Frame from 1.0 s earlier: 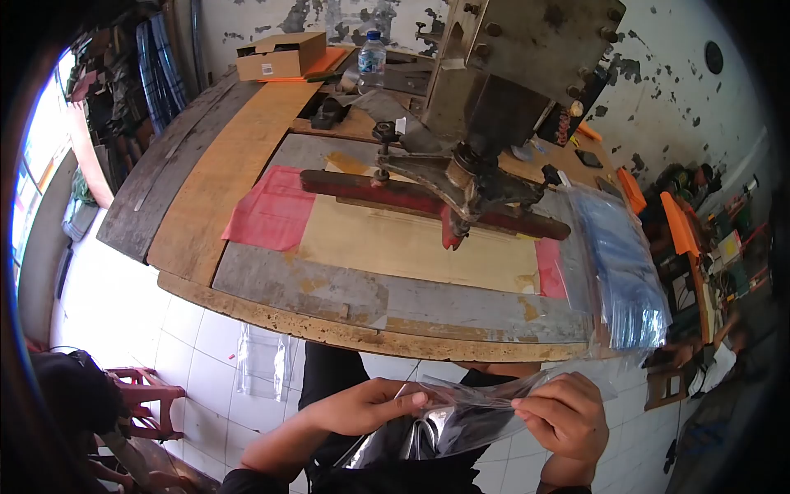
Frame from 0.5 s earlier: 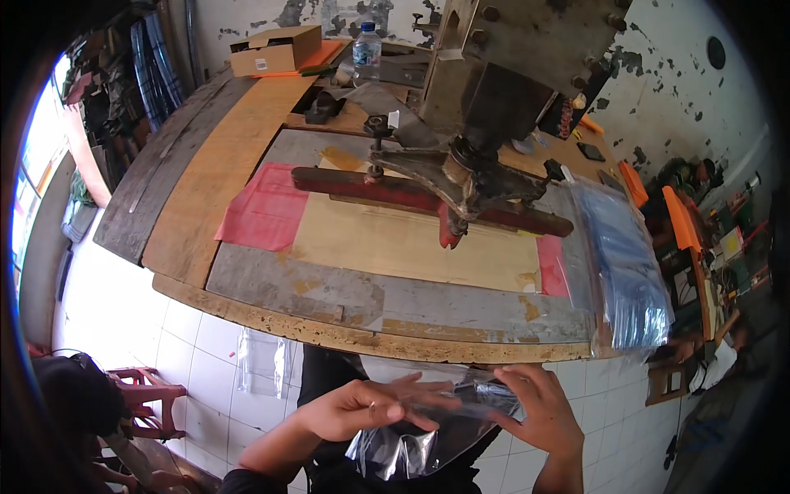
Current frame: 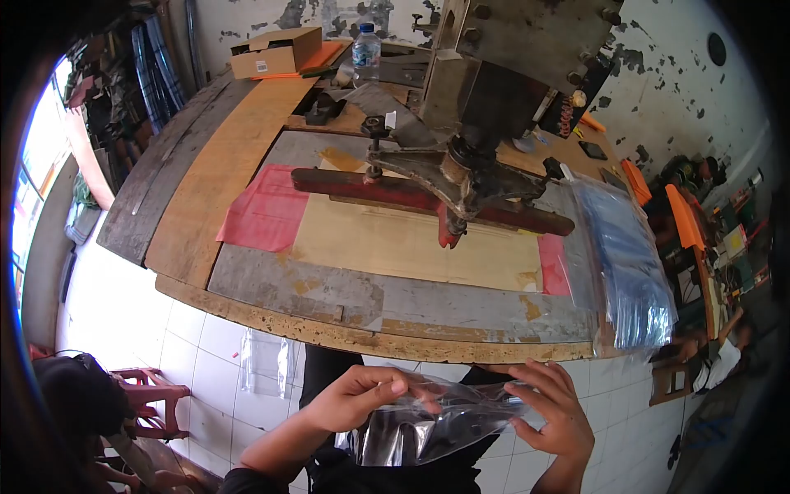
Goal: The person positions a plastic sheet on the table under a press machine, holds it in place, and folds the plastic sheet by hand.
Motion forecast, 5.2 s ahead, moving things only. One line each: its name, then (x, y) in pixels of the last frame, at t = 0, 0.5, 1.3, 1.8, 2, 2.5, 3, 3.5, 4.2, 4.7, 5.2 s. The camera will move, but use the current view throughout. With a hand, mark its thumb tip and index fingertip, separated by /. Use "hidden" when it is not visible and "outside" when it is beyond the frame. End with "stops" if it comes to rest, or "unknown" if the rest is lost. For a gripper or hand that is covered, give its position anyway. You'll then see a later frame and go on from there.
clear plastic sheet: (432, 420) (453, 423) (450, 440) (461, 410) (463, 404) (479, 392) (442, 357) (437, 348) (436, 351) (438, 348) (437, 337)
left hand: (402, 386)/(428, 398) (453, 416)/(467, 413) (463, 419)/(485, 397) (384, 368)/(374, 353) (383, 341)/(366, 335) (404, 342)/(385, 324) (379, 290)/(368, 249) (370, 292)/(359, 255) (376, 299)/(363, 260) (368, 292)/(364, 260) (360, 283)/(361, 257)
right hand: (512, 422)/(512, 390) (453, 441)/(478, 392) (485, 410)/(495, 388) (587, 361)/(592, 352) (596, 353)/(597, 346) (609, 329)/(605, 326) (536, 290)/(535, 287) (525, 291)/(530, 280) (530, 293)/(536, 283) (531, 297)/(537, 285) (523, 307)/(528, 290)

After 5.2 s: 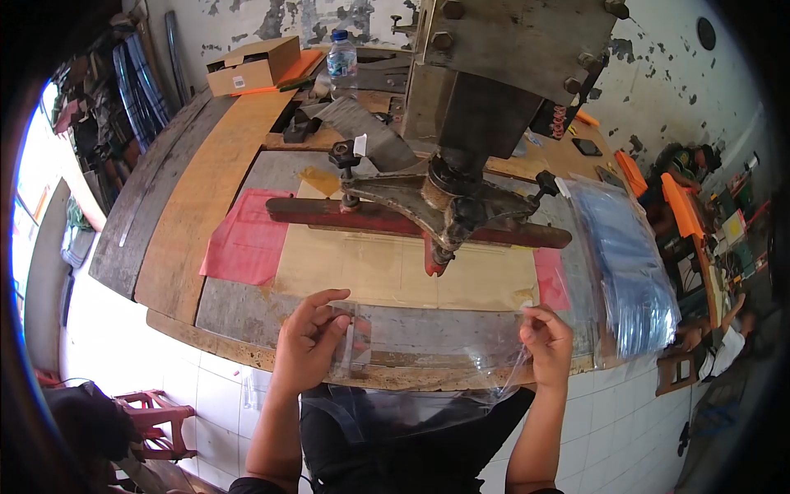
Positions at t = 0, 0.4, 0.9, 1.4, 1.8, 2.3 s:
right hand: (519, 332)/(523, 312) (523, 338)/(521, 327) (518, 347)/(517, 339) (526, 341)/(527, 334) (528, 342)/(529, 333) (537, 346)/(536, 337)

